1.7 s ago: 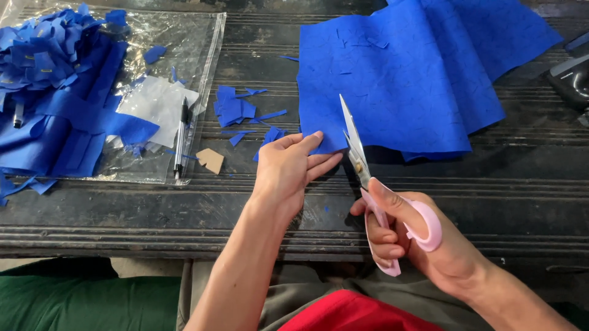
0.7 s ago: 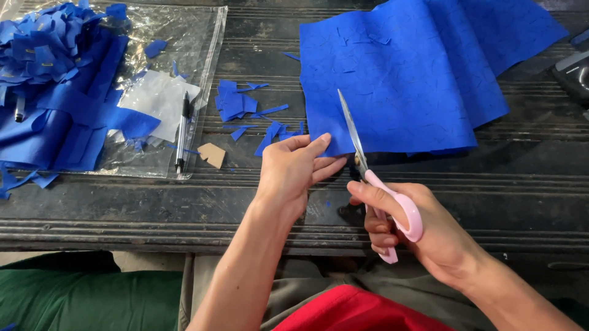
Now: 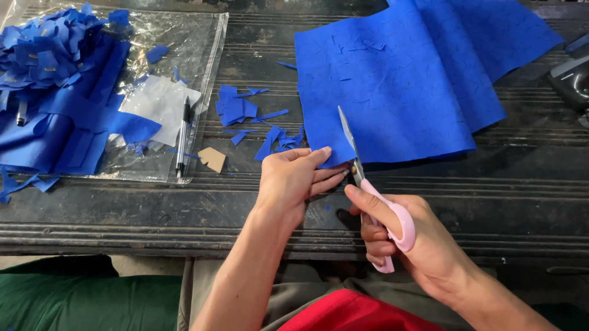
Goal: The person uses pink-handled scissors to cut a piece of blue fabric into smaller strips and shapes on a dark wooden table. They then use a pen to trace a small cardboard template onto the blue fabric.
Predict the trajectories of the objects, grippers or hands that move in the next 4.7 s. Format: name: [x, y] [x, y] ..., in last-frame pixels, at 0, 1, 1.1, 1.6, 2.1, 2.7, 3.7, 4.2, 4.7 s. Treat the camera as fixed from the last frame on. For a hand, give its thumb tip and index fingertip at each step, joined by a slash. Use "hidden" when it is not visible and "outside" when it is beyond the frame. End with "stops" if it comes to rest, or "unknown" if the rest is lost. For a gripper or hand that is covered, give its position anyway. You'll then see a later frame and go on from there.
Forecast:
pink-handled scissors: [364, 185] [362, 191] [365, 189] [363, 197] [359, 189] [364, 181] [361, 184] [363, 184] [371, 178]
left hand: [331, 150]/[323, 153] [328, 137]/[311, 152] [328, 140]/[324, 148] [322, 136]/[311, 153] [326, 145]/[320, 161] [335, 150]/[332, 162] [330, 134]/[313, 158] [318, 125]/[312, 139] [322, 126]/[315, 137]
right hand: [348, 190]/[353, 216] [342, 193]/[352, 223] [350, 191]/[352, 223] [352, 222]/[364, 237] [343, 198]/[351, 224] [346, 195]/[351, 213] [343, 190]/[354, 214] [345, 199]/[360, 215] [353, 190]/[365, 212]

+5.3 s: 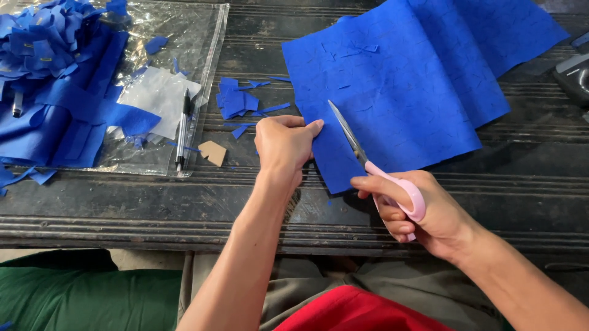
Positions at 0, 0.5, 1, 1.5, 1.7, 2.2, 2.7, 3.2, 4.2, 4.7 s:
pink-handled scissors: [369, 166] [367, 168] [365, 166] [370, 162] [370, 163] [375, 164] [366, 157] [367, 153] [382, 182] [383, 189]
left hand: [322, 122]/[315, 133] [320, 119]/[307, 122] [322, 121]/[306, 123] [324, 123]/[304, 123] [325, 123]/[305, 123] [321, 129]/[300, 125] [319, 133]/[298, 127] [320, 133]/[302, 125] [328, 132]/[315, 136] [308, 114]/[307, 119]
right hand: [354, 179]/[365, 201] [354, 187]/[365, 205] [352, 183]/[366, 202] [358, 181]/[369, 195] [356, 184]/[370, 196] [359, 185]/[360, 194] [365, 173]/[370, 191] [370, 168]/[376, 183] [353, 188]/[377, 194] [337, 174]/[340, 185]

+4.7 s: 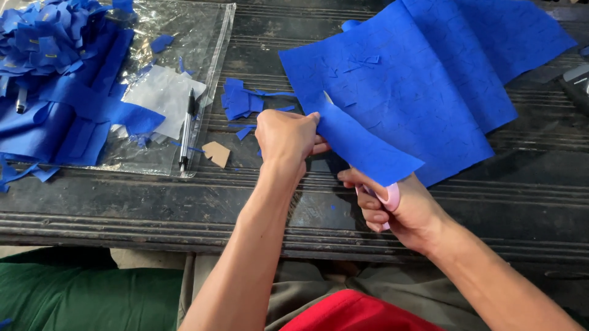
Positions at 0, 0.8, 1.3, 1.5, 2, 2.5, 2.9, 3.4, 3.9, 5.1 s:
pink-handled scissors: [387, 193] [387, 189] [389, 186] [393, 180] [393, 180] [358, 140] [360, 137] [334, 107] [333, 108] [356, 125]
long blue fabric strip: [344, 132] [343, 131] [337, 131] [335, 130] [332, 133] [333, 138] [329, 132] [336, 133] [337, 131] [339, 141]
left hand: [314, 116]/[312, 120] [316, 115]/[312, 124] [313, 115]/[311, 126] [314, 115]/[311, 126] [313, 119]/[310, 127] [310, 118]/[308, 128] [312, 117]/[310, 127] [313, 118]/[313, 128] [316, 121]/[320, 132] [311, 122]/[316, 134]
right hand: [341, 177]/[344, 188] [345, 171]/[343, 181] [347, 171]/[347, 183] [356, 167]/[352, 179] [362, 173]/[373, 186] [368, 174]/[383, 181] [363, 158]/[386, 167] [361, 168]/[376, 173] [354, 162]/[352, 163] [363, 155]/[355, 156]

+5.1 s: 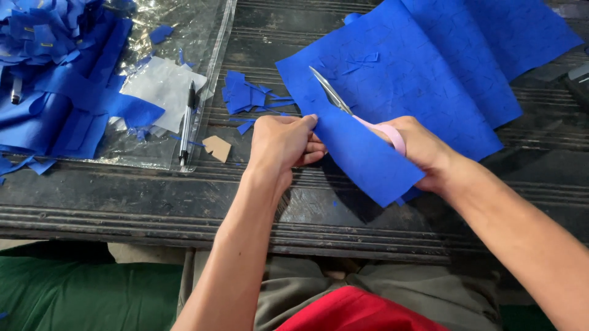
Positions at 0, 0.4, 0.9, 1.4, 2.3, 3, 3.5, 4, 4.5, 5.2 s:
pink-handled scissors: [360, 120] [355, 114] [345, 102] [352, 93] [394, 88] stops
large folded blue fabric sheet: [433, 79] [431, 76] [428, 76] [428, 74] [443, 56] [437, 68] stops
long blue fabric strip: [342, 136] [343, 133] [341, 130] [343, 115] [341, 122] [313, 99] [307, 107] [319, 112] [318, 102] [318, 99]
left hand: [314, 116]/[319, 128] [317, 118]/[321, 130] [315, 115]/[320, 128] [318, 102]/[323, 115] [316, 94]/[323, 114] [287, 82]/[280, 80] [288, 108]/[277, 93] [300, 101]/[283, 83] [297, 76]/[299, 71] [292, 54]/[287, 48]
right hand: [366, 150]/[358, 152] [364, 146]/[356, 148] [335, 114]/[341, 130] [339, 103]/[345, 106] [413, 130]/[416, 120] [356, 141]/[353, 121] [358, 151]/[359, 133] [363, 157]/[361, 146] [366, 164]/[362, 154] [368, 166]/[359, 161]

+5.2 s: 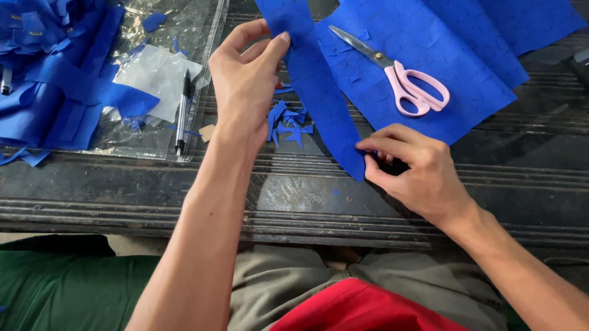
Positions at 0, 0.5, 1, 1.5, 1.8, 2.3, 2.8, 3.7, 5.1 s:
long blue fabric strip: [315, 83] [312, 86] [314, 103] [364, 126] [362, 138] [387, 114] [370, 164] [362, 164] [370, 171]
small cardboard template: [207, 132] [207, 132] [207, 132] [207, 132] [207, 132] [207, 132] [207, 132] [209, 138] [337, 132]
black and clear pen: [183, 112] [183, 112] [183, 112] [183, 112] [183, 112] [183, 112] [183, 112] [183, 112] [167, 94]
small blue fabric scraps: [290, 124] [290, 124] [290, 124] [290, 124] [274, 124] [255, 124] [228, 130] [244, 114] [244, 114]
left hand: [287, 35]/[282, 30] [285, 42]/[279, 33] [287, 64]/[271, 61] [287, 99]/[281, 98] [309, 139]/[315, 137] [351, 165]/[353, 149] [314, 133]/[317, 124] [226, 144]/[214, 117] [172, 112]/[163, 102]
right hand: [368, 152]/[358, 147] [369, 154]/[359, 150] [375, 156]/[375, 162] [357, 133]/[354, 117] [361, 148]/[354, 126] [379, 123]/[378, 103] [357, 175]/[351, 157] [342, 162]/[335, 143] [339, 126]/[335, 114]

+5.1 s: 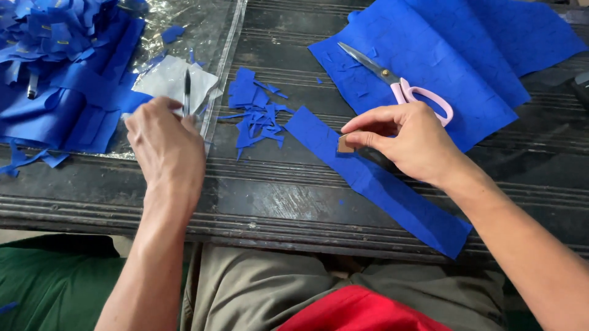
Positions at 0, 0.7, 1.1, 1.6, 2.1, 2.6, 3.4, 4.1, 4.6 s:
small cardboard template: [346, 144] [344, 153] [339, 140] [330, 142] [327, 142] [338, 148] [336, 151] stops
black and clear pen: [187, 103] [393, 119] [400, 165] [406, 170] [405, 167] [404, 167] [403, 157] [380, 152] [376, 154]
left hand: [189, 119]/[181, 110] [348, 111]/[344, 135] [330, 149]/[332, 149] [328, 151]/[326, 141] [321, 137]/[323, 135] [329, 142]/[335, 143] [346, 168]/[333, 132] [337, 167]/[322, 145] [338, 167]/[324, 147]
right hand: [348, 138]/[344, 127] [372, 93]/[387, 98] [358, 170]/[360, 147] [360, 177]/[364, 153] [361, 177]/[363, 153] [361, 176]/[362, 152] [362, 157]/[362, 140] [343, 151]/[344, 137] [341, 153]/[342, 138]

